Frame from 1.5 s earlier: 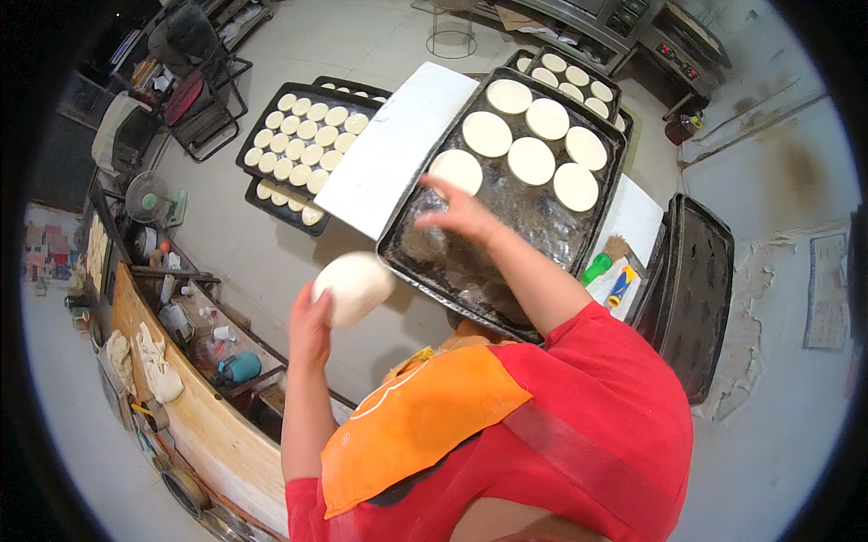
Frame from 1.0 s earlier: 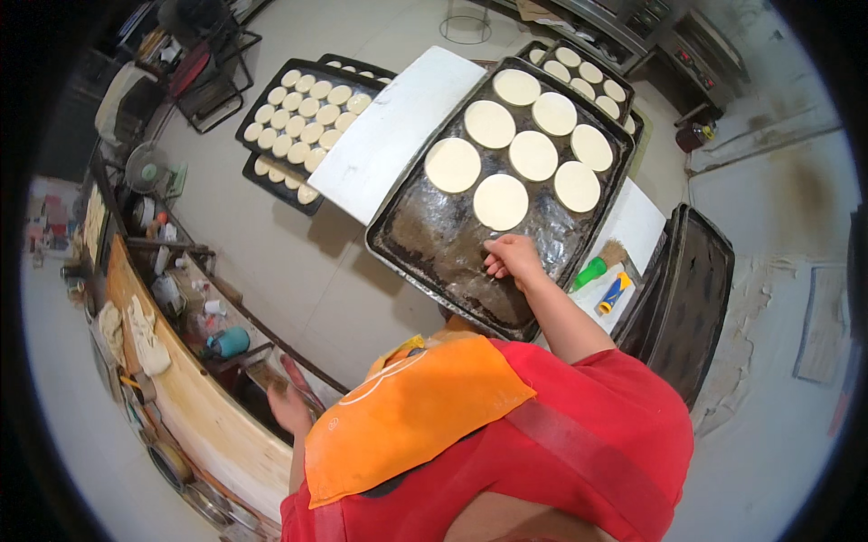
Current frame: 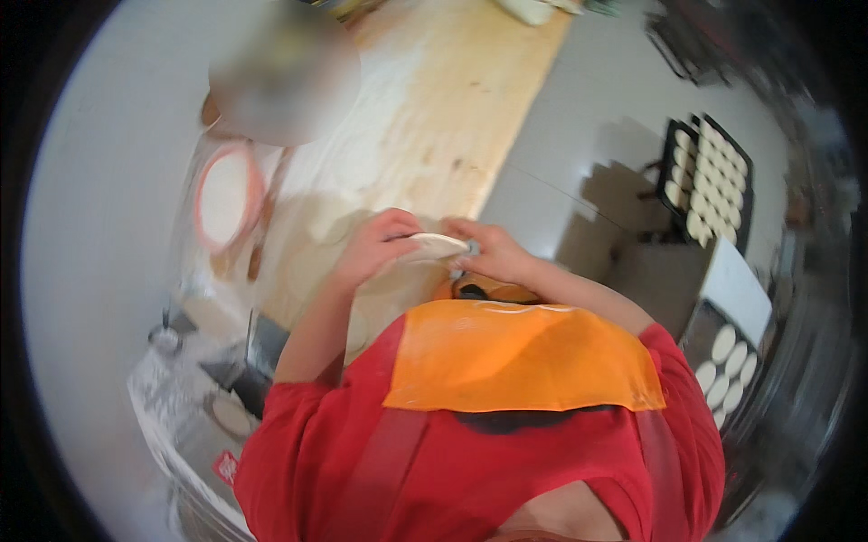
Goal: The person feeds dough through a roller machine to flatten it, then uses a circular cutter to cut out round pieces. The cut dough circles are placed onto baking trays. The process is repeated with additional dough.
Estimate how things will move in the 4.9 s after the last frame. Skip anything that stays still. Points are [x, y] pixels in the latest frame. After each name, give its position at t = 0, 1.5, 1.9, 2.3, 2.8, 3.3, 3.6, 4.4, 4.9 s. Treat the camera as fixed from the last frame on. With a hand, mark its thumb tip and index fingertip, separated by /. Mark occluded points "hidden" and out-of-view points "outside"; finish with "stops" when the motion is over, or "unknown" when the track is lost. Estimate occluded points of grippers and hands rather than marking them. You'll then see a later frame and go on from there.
round dough disc: [431, 247] [686, 411] [686, 411] [686, 411] [686, 411] [686, 411] [686, 411] [686, 411] hidden
round dough disc: hidden hidden hidden [390, 263] [670, 283] [688, 367] stops
round dough disc: hidden hidden hidden hidden hidden [665, 287] [662, 405] stops
empty dark baking tray: [638, 520] [638, 520] [638, 520] [638, 520] [638, 520] [638, 520] [638, 520] [680, 519] [712, 378]
left hand: [412, 243]/[413, 226] [531, 210]/[520, 189] [331, 324]/[310, 328] [369, 268]/[362, 254] [296, 269]/[286, 272] [655, 260]/[654, 250] [657, 381]/[655, 374] [659, 304]/[657, 301] [619, 219]/[618, 203]
right hand: [453, 257]/[447, 227] [696, 330]/[705, 333] [691, 274]/[696, 266] [467, 254]/[460, 212] [662, 283]/[664, 273] [670, 368]/[687, 375] [653, 460]/[658, 462] [651, 528]/[644, 532] [676, 382]/[679, 387]

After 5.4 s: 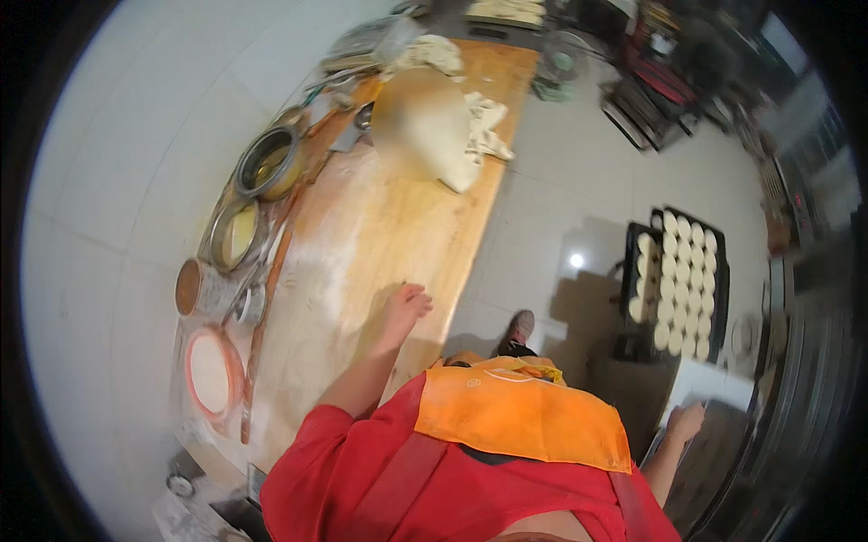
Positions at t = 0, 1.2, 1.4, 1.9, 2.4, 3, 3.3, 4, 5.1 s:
empty dark baking tray: [705, 467] hidden hidden [689, 484] stops
small steel cup: [368, 118] [368, 173] [432, 194] [627, 303] [720, 375] [724, 359] [692, 330] [607, 258] [376, 94]
yellow-handled pastry brush: hidden [378, 168] [442, 194] [698, 337] [688, 510] [742, 473] outside [659, 263] [377, 81]
left hand: [424, 296]/[423, 289] [381, 199]/[392, 212] [428, 230]/[435, 248] [589, 306]/[572, 320] [702, 365]/[687, 373] [720, 362]/[706, 371] [686, 331]/[673, 341] [576, 272]/[566, 290] [452, 159]/[431, 142]
right hand: [680, 408]/[690, 407] [501, 208]/[496, 200] [476, 232]/[475, 196] [670, 324]/[671, 321] [674, 519]/[672, 519] [728, 467]/[729, 466] outside [668, 288]/[663, 285] [462, 101]/[456, 97]

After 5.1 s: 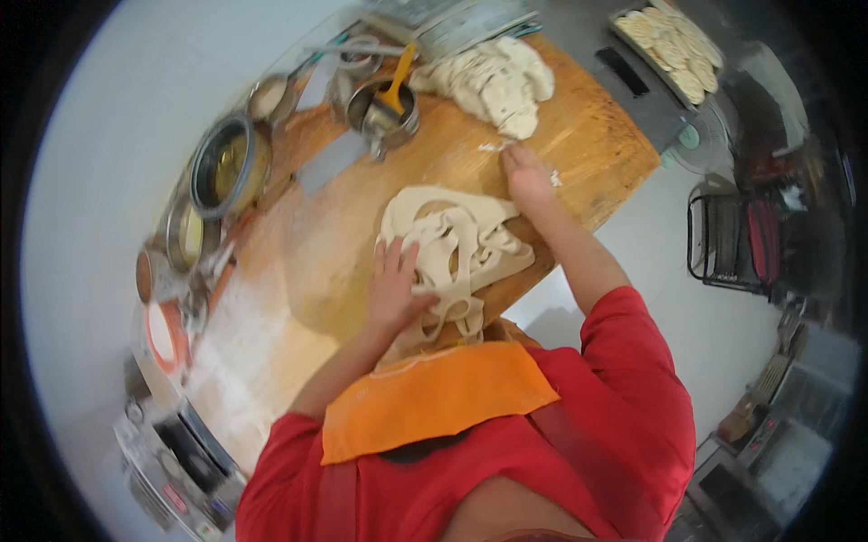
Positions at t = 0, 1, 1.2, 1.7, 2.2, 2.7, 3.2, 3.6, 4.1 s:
dough trimmings with cut-out holes: [450, 255] [258, 403] stops
large piece of dough: hidden hidden hidden hidden hidden [361, 441] [361, 439] [360, 448] [353, 468]
left hand: [425, 279]/[412, 241] [315, 478]/[314, 476] [346, 492]/[348, 489] [347, 517]/[355, 513] [346, 489]/[363, 485] [358, 449]/[371, 444] [364, 451]/[370, 438] [365, 457]/[362, 448] [358, 481]/[356, 470]
right hand: [504, 169]/[501, 156] [257, 403]/[253, 400] [276, 397]/[270, 395] [290, 494]/[289, 486] [321, 471]/[324, 454] [349, 436]/[349, 421] [345, 437]/[350, 426] [348, 444]/[359, 445] [344, 463]/[356, 464]

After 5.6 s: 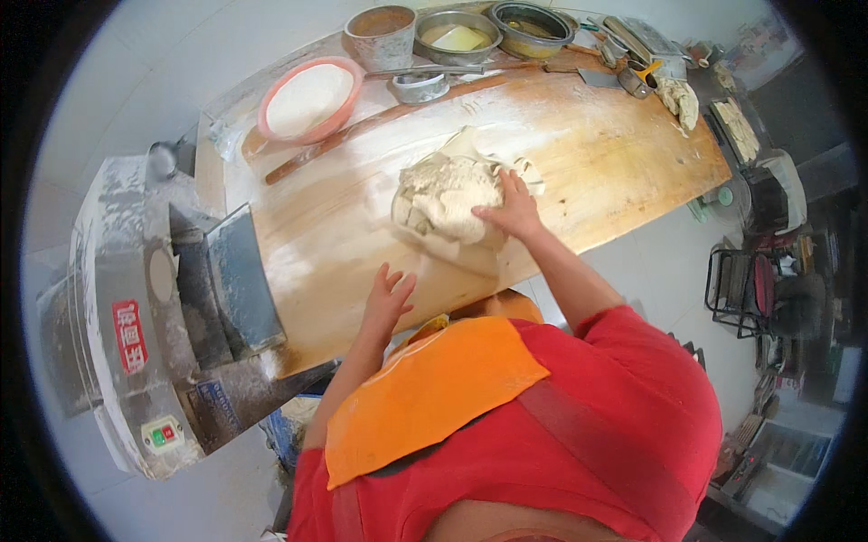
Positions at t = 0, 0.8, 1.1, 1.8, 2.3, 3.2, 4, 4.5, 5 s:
large piece of dough: [458, 194] [444, 213] [329, 245] [76, 353] [116, 332] [206, 294] [238, 268] [266, 252] [299, 269]
left hand: [411, 280]/[386, 265] [435, 219]/[406, 210] [316, 267]/[282, 242] [72, 359]/[51, 358] [88, 312]/[73, 296] [81, 301]/[81, 295] [72, 342]/[40, 299] [260, 344]/[220, 342] [399, 264]/[384, 239]
right hand: [475, 218]/[502, 173] [451, 187]/[459, 181] [344, 210]/[342, 213] [158, 417]/[131, 411] [182, 440]/[169, 442] [231, 260]/[239, 249] [250, 264]/[254, 257] [341, 230]/[341, 227] [416, 195]/[409, 194]

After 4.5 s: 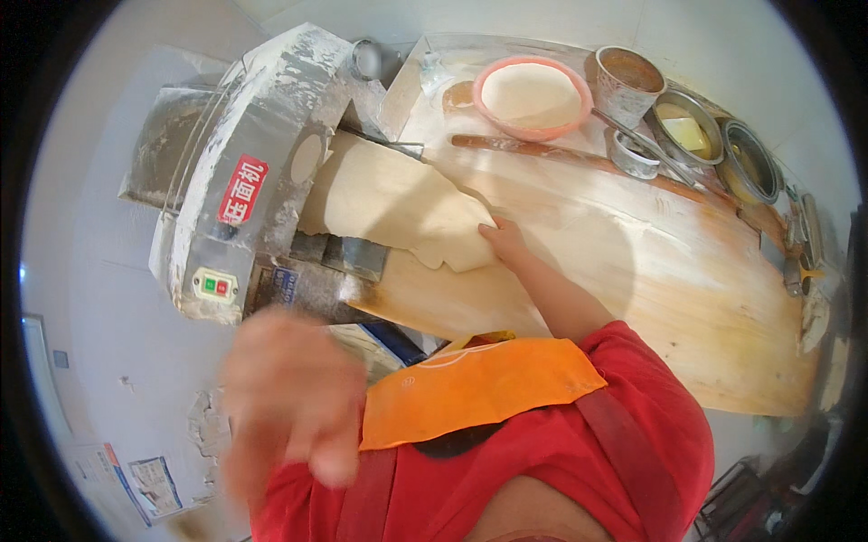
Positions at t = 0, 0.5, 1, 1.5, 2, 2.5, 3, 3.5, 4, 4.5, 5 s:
large piece of dough: [400, 203] [423, 243] [379, 217] [429, 235] [383, 220] [448, 242] [444, 241] [507, 252] [501, 211] [396, 182] [142, 151]
left hand: [378, 363]/[343, 346] [510, 298]/[511, 268] [420, 273]/[388, 246] [504, 301]/[497, 298] [422, 278]/[387, 248] [486, 317]/[491, 298] [468, 316]/[451, 274] [438, 237]/[431, 230] [470, 230]/[442, 233] [309, 140]/[295, 117] [110, 164]/[87, 173]
right hand: [478, 230]/[479, 225] [564, 252]/[557, 245] [432, 203]/[440, 179] [564, 210]/[573, 192] [439, 202]/[458, 172] [562, 197]/[584, 173] [503, 229]/[522, 209] [580, 223]/[586, 210] [546, 258]/[551, 255] [517, 166]/[500, 142] [164, 166]/[161, 139]

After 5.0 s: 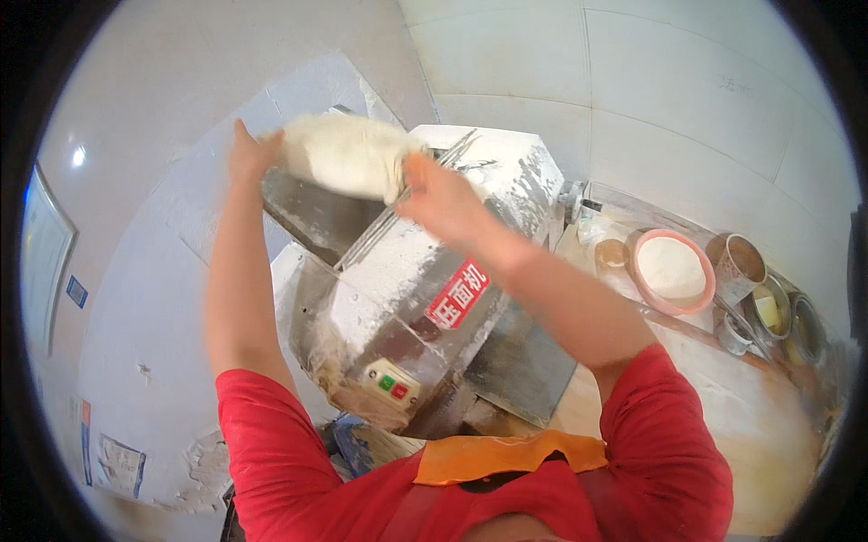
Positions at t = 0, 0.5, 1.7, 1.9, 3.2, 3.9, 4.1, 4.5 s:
large piece of dough: [346, 156] [370, 189] [494, 325] [498, 320] [593, 383] [560, 357] [595, 375] [553, 359]
left hand: [279, 137]/[241, 123] [349, 219]/[342, 193] [364, 207]/[359, 201] [366, 209]/[362, 207] [639, 433]/[634, 436] [569, 432]/[564, 422] [624, 449]/[622, 441] [516, 387]/[496, 376]
right hand: [403, 201]/[403, 166] [567, 400]/[567, 407] [495, 307]/[490, 303] [501, 311]/[496, 306] [698, 366]/[697, 357] [635, 370]/[642, 354] [686, 367]/[695, 356] [612, 327]/[625, 307]

